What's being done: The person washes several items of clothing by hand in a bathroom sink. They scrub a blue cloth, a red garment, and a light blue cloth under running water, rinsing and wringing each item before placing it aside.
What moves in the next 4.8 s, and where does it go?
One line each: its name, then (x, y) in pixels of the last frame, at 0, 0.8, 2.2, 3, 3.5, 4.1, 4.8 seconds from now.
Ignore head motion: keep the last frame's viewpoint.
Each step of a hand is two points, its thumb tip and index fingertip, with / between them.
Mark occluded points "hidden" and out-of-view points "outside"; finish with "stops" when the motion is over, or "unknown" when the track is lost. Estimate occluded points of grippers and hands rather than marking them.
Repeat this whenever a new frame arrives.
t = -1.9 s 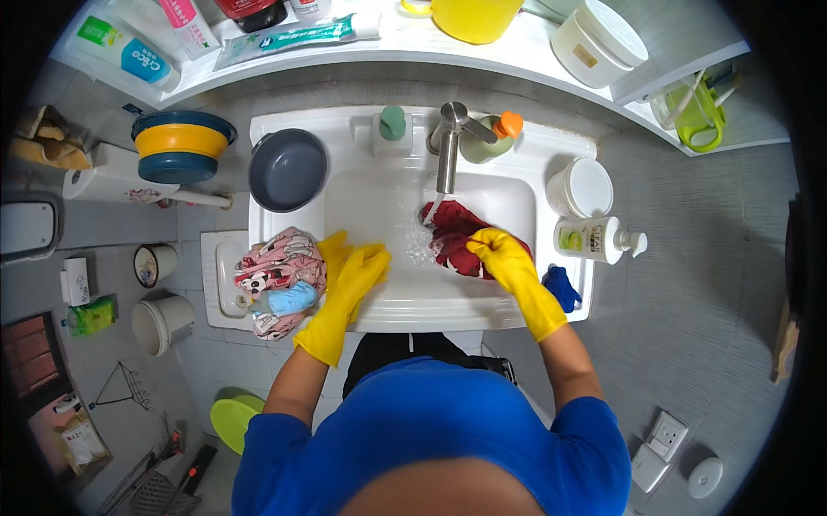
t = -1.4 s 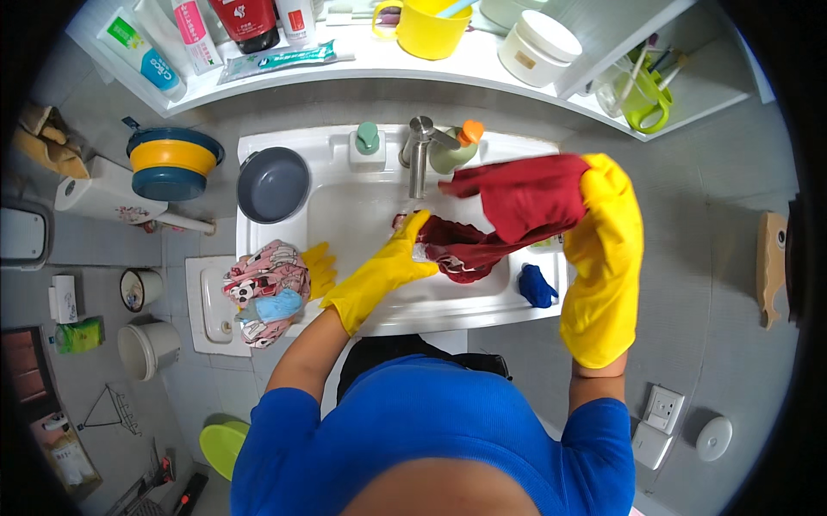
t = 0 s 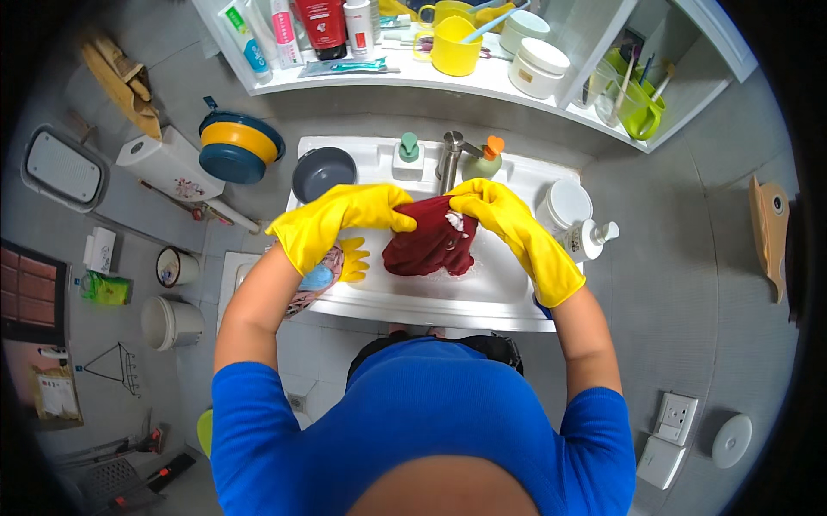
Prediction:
dark red printed garment: (430, 236) (478, 227) (484, 188) (440, 252) (476, 163) (440, 248) (449, 259)
left hand: (415, 229)/(418, 220) (457, 260)/(461, 249) (402, 140)/(403, 128) (394, 242)/(392, 242) (398, 79)/(404, 75) (406, 231)/(405, 226) (435, 243)/(434, 237)
right hand: (458, 202)/(451, 200) (488, 182)/(477, 184) (586, 151)/(580, 138) (495, 251)/(490, 253) (591, 147)/(582, 129) (483, 235)/(483, 230) (453, 256)/(455, 254)

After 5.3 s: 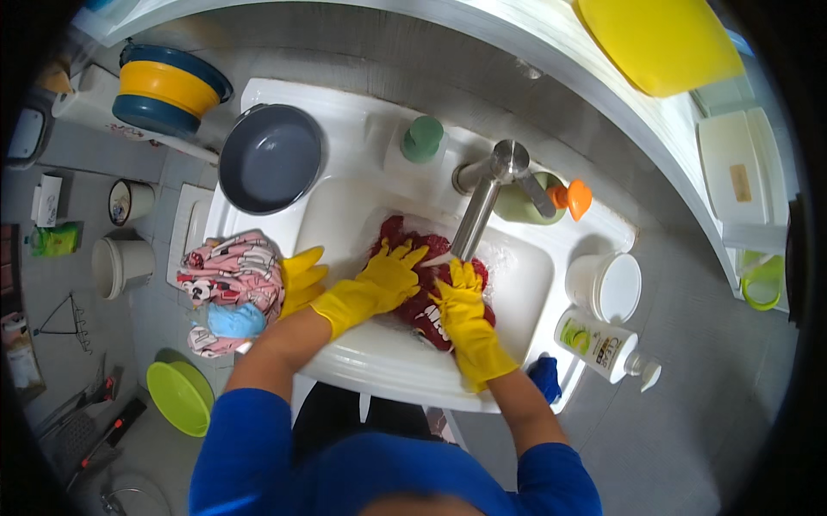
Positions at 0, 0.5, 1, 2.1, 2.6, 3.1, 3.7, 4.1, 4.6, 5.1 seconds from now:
dark red printed garment: (426, 286) (429, 276) (514, 342) (457, 349) (620, 437) (623, 481) (431, 295) (421, 273) (414, 303) (428, 277)
left hand: (412, 286)/(412, 276) (415, 261)/(411, 254) (439, 329)/(442, 299) (343, 327)/(377, 311) unknown
right hand: (446, 284)/(442, 271) (458, 269)/(456, 261) (598, 338)/(594, 322) (536, 363)/(539, 353) unknown

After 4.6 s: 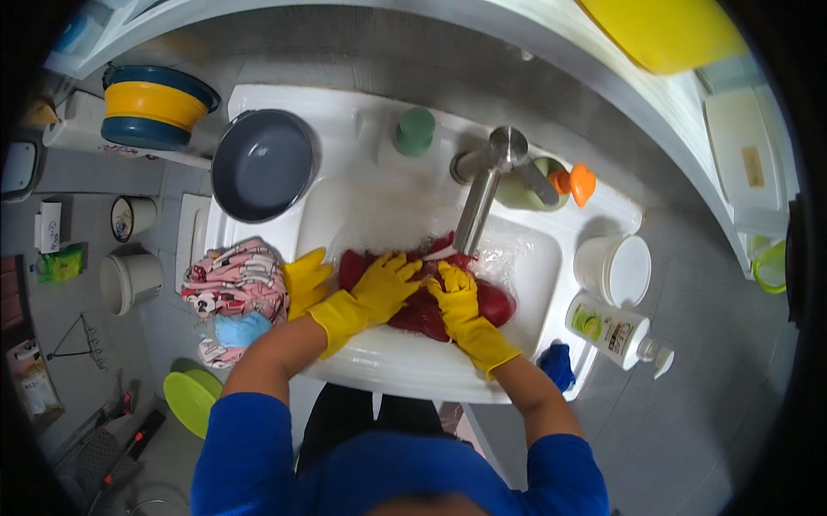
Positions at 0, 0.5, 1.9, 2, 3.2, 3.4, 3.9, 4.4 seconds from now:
dark red printed garment: (421, 297) (434, 269) (435, 276) (433, 276) (427, 265) (428, 264) (426, 282) (430, 276)
left hand: (406, 296)/(420, 279) (416, 258)/(418, 248) (421, 275)/(436, 248) (421, 278)/(434, 251) (423, 270)/(421, 255) (428, 248)/(425, 239) (420, 253)/(422, 241) (424, 274)/(422, 263)
right hand: (433, 290)/(434, 268) (463, 253)/(464, 246) (450, 267)/(452, 235) (445, 271)/(447, 241) (439, 270)/(441, 262) (450, 254)/(448, 247) (446, 260)/(448, 246) (432, 274)/(436, 260)

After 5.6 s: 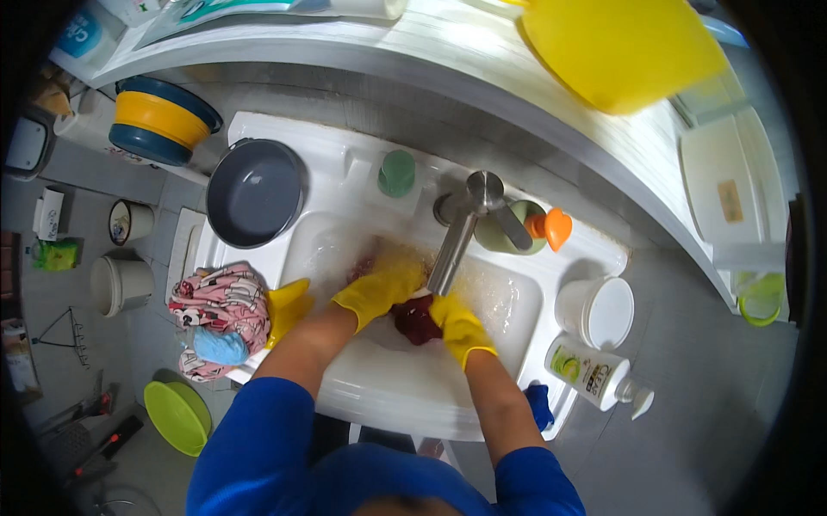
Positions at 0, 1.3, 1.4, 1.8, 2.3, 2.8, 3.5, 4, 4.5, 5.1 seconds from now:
dark red printed garment: (413, 307) (412, 304) (422, 314) (511, 454) (403, 326) (484, 488) (414, 312) (361, 288) (368, 296) (366, 298)
left hand: (419, 276)/(417, 271) (375, 291)/(370, 278) (366, 301)/(361, 287) (299, 418)/(330, 313) (420, 346)/(425, 320) (395, 443)/(482, 416) (409, 312)/(414, 284) (413, 305)/(398, 306) (413, 319)/(421, 295) (414, 290)/(426, 288)
right hand: (431, 291)/(432, 281) (471, 310)/(468, 302) (486, 322)/(484, 314) (667, 418)/(672, 387) (464, 341)/(443, 334) (674, 470)/(656, 383) (487, 337)/(489, 321) (437, 315)/(440, 297) (366, 335)/(373, 313) (422, 308)/(429, 286)

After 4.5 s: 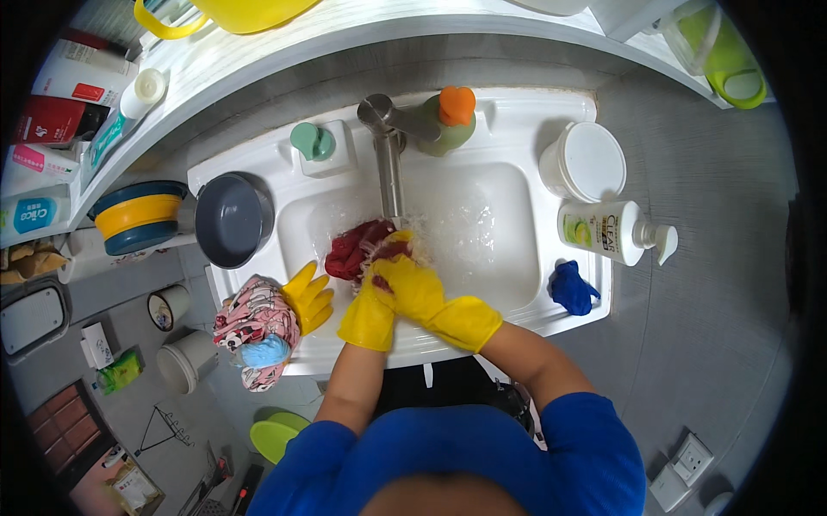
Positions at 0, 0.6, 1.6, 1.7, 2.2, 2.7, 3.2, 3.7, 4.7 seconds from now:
dark red printed garment: (366, 252) (371, 254) (408, 262) (405, 264) (402, 242) (393, 253) (385, 275) (389, 239) (388, 247)
left hand: (418, 253)/(414, 228) (407, 227)/(419, 220) (412, 279)/(423, 261) (379, 259)/(398, 237) (410, 259)/(396, 236) (395, 230)/(423, 227) (395, 299)/(401, 284) (365, 245)/(361, 224) (437, 244)/(429, 236)
right hand: (377, 286)/(375, 264) (423, 239)/(421, 217) (421, 250)/(411, 250) (427, 256)/(410, 253) (431, 236)/(431, 210) (378, 306)/(376, 283) (422, 273)/(426, 220) (437, 232)/(431, 198) (454, 226)/(462, 212)

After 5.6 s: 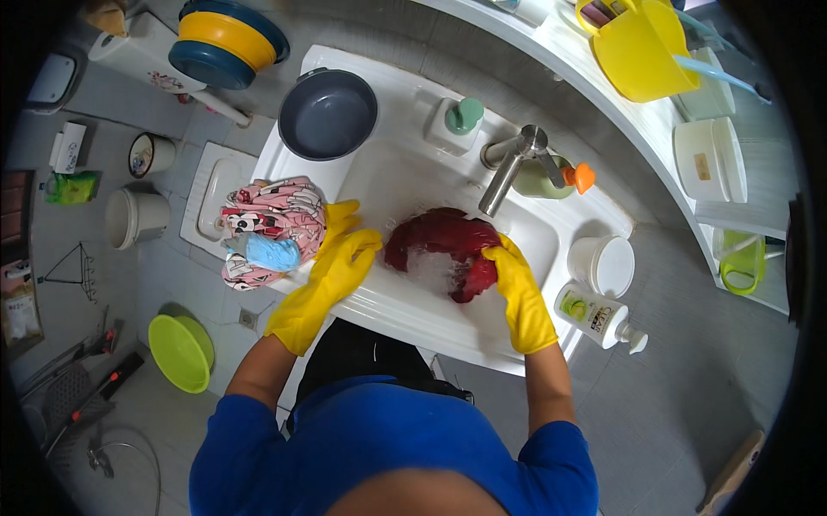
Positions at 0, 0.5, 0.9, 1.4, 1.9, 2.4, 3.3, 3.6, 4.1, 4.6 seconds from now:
dark red printed garment: (446, 239) (448, 243) (436, 263) (438, 264) (475, 243) (469, 251) (432, 245) (412, 211) (423, 230) (434, 229)
metal faucet lever: (550, 166) (550, 166) (540, 167) (535, 169) (533, 177) stops
left hand: (369, 246)/(375, 234) (373, 252)/(377, 237) (546, 213)/(572, 184) (516, 213)/(540, 196) (361, 236)/(366, 212) (392, 288)/(380, 215) (442, 211)/(453, 214) (435, 209)/(416, 198) (381, 205)/(421, 209) (437, 199)/(472, 207)
right hand: (484, 250)/(477, 234) (467, 258)/(478, 235) (453, 240)/(466, 216) (462, 240)/(468, 220) (500, 268)/(512, 231) (489, 275)/(500, 239) (480, 230)/(456, 213) (438, 234)/(409, 232) (441, 221)/(404, 222) (451, 253)/(431, 262)

